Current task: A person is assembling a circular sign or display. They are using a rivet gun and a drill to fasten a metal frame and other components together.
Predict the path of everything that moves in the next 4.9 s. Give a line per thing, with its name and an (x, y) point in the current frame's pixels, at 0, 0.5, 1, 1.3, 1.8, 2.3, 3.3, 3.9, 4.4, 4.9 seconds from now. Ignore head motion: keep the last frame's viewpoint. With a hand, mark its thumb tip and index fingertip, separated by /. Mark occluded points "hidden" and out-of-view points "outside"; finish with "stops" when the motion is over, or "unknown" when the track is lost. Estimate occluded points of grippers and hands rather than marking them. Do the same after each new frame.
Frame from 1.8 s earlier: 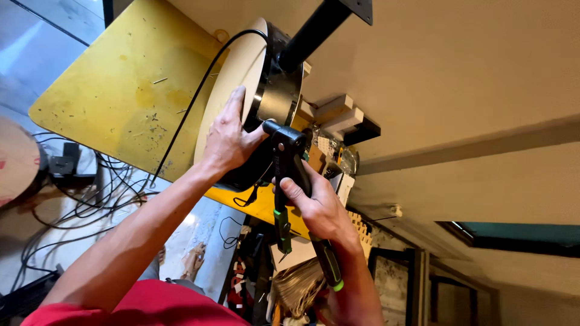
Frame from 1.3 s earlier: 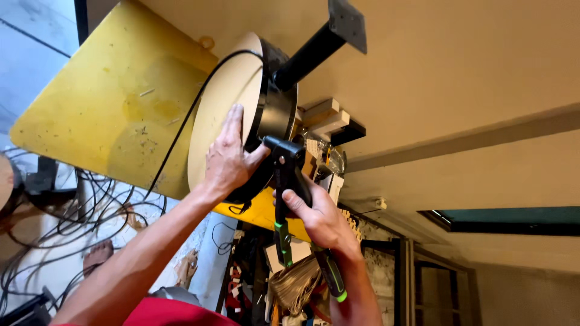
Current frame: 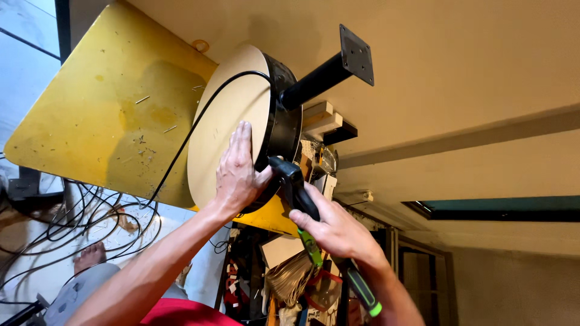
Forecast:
round black-rimmed sign with mounting post and cord: (245, 127) (245, 124) (250, 123) (249, 127) (252, 130) (253, 131) (252, 132) stops
black rivet gun with green handles: (306, 216) (305, 185) (317, 183) (330, 184) (386, 179) (359, 192) (389, 216) (381, 217) (371, 214) (397, 228)
left hand: (275, 163)/(248, 122) (271, 165)/(249, 122) (274, 169)/(250, 127) (268, 170)/(248, 130) (267, 174)/(247, 131) (267, 173)/(247, 132) (273, 171)/(249, 133) (269, 175)/(249, 134) (313, 287)/(275, 236) (331, 272)/(312, 241)
right hand: (294, 209)/(296, 187) (287, 198)/(299, 215) (279, 213)/(293, 216) (283, 213)/(289, 215) (286, 210)/(295, 216) (284, 220)/(286, 214) (294, 223)/(296, 216) (294, 223)/(293, 217) (290, 222)/(293, 217) (277, 238)/(278, 202)

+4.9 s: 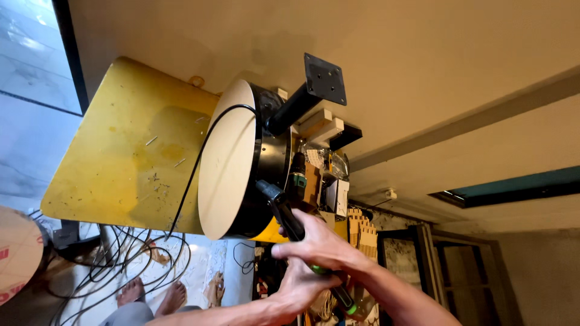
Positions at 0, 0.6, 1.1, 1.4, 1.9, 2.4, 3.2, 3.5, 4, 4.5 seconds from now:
round black-rimmed sign with mounting post and cord: (245, 159) (245, 159) (245, 159) (243, 161) (252, 158) (260, 156) (264, 158) stops
black rivet gun with green handles: (295, 230) (279, 227) (286, 220) (318, 212) (344, 240) (299, 246) (297, 216) (308, 218) stops
left hand: (339, 279)/(319, 250) (328, 275)/(306, 248) (334, 290)/(332, 273) (273, 236)/(266, 189) (273, 232)/(258, 192) (274, 228)/(260, 187) (272, 221)/(263, 183) (276, 221)/(264, 182) (278, 221)/(266, 183) (272, 221)/(267, 183)
right hand: (276, 252)/(278, 217) (276, 233)/(283, 233) (279, 229)/(294, 236) (312, 229)/(313, 230) (335, 234)/(324, 231) (285, 218)/(292, 213) (278, 212)/(282, 211) (328, 200)/(326, 196) (321, 201)/(315, 200) (341, 187)/(341, 185)

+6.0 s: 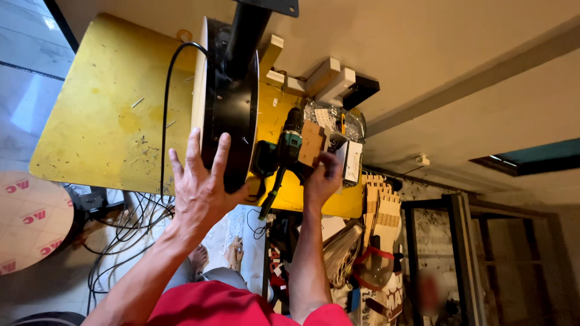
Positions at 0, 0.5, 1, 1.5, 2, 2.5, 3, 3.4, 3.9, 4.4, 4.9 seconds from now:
round black-rimmed sign with mounting post and cord: (226, 104) (228, 103) (226, 105) (224, 104) (223, 99) (216, 100) (215, 102) (213, 102) (211, 104) (208, 98) (208, 98)
black rivet gun with green handles: (285, 179) (285, 179) (287, 186) (291, 202) (286, 212) (240, 177) (239, 177) (251, 177) (241, 171) (237, 162) (234, 148)
small silver rivet: (323, 149) (248, 139) (248, 139) (248, 139) (248, 139) (248, 139) (248, 139) (248, 139) hidden hidden hidden
left hand: (246, 181)/(227, 134) (247, 180)/(229, 134) (247, 181)/(229, 137) (247, 179)/(234, 139) (248, 177)/(240, 134) (248, 181)/(241, 136) (248, 183)/(241, 138) (251, 182)/(242, 137) (251, 181)/(239, 137) (249, 214)/(217, 182) (305, 230)/(301, 225)
right hand: (320, 166)/(323, 154) (262, 160)/(277, 150) (266, 185)/(305, 176) (289, 196)/(302, 192) (285, 221)/(292, 227) (273, 193)/(264, 183) (272, 194)/(267, 193) (275, 195)/(290, 180) (271, 179)/(288, 197) (261, 192)/(271, 188) (260, 178)/(275, 187)

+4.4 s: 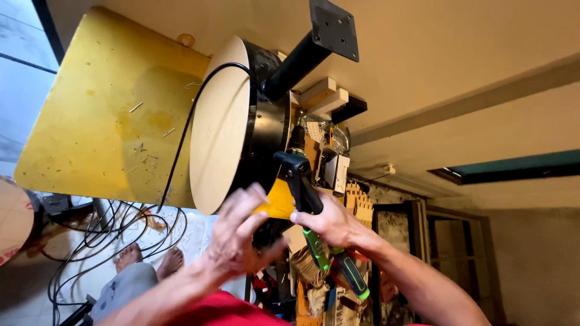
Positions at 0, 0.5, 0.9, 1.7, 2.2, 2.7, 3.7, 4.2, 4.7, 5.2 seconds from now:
black rivet gun with green handles: (310, 206) (297, 189) (305, 202) (300, 190) (295, 190) (303, 208) (297, 203) (296, 201) (302, 201) (328, 241)
left hand: (286, 239)/(265, 212) (328, 250)/(319, 243) (293, 223)/(303, 215) (338, 258)/(297, 216) (313, 250)/(310, 242) (315, 242)/(312, 216) (338, 260)/(324, 250) (330, 256)/(303, 232) (318, 258)/(312, 244) (273, 194)/(278, 155)
right hand: (291, 216)/(296, 211) (285, 201)/(300, 210) (297, 215)/(308, 211) (287, 216)/(287, 211) (279, 204)/(297, 212) (301, 220)/(308, 223) (275, 223)/(282, 207) (285, 209)/(290, 211) (285, 207)/(293, 212) (326, 242)/(326, 253)

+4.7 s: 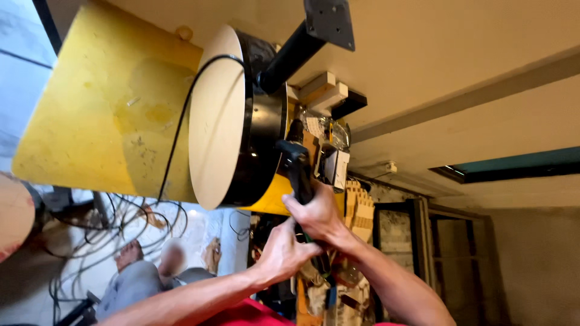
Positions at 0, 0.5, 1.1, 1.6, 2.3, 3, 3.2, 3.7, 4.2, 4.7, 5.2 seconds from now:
round black-rimmed sign with mounting post and cord: (237, 116) (240, 114) (240, 110) (243, 113) (245, 115) (245, 127) (221, 135) (174, 116) (81, 84) (56, 149) (68, 217)
black rivet gun with green handles: (303, 188) (326, 229) (299, 215) (296, 188) (288, 186) stops
left hand: (319, 248)/(313, 235) (274, 184)/(279, 144) (277, 181)/(270, 151) (278, 181)/(271, 162) (277, 186)/(246, 160) (222, 180)/(215, 164) (176, 127)/(166, 107) (39, 67)/(101, 85) (19, 153)/(11, 165) (78, 280)/(38, 260) outside
right hand: (286, 197)/(294, 202) (328, 232)/(327, 244) (289, 195)/(291, 200) (274, 180)/(283, 178) (305, 178)/(311, 173) (255, 104)/(276, 74) (227, 152)/(242, 127) (196, 198)/(180, 200) (170, 194)/(164, 189) (179, 253)/(176, 240) (182, 265)/(183, 256)

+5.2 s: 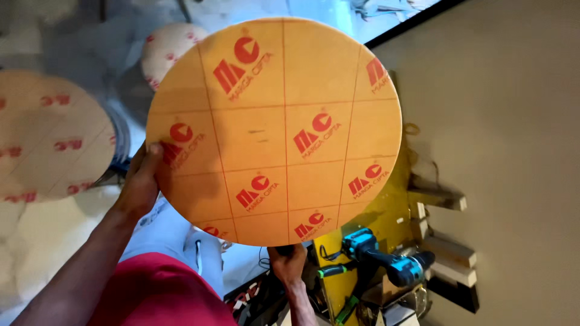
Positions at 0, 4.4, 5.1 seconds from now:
black metal mounting bracket: hidden (240, 90) (310, 100)
right hand: (269, 241)/(275, 236) (229, 99)/(232, 96) (311, 94)/(319, 101)

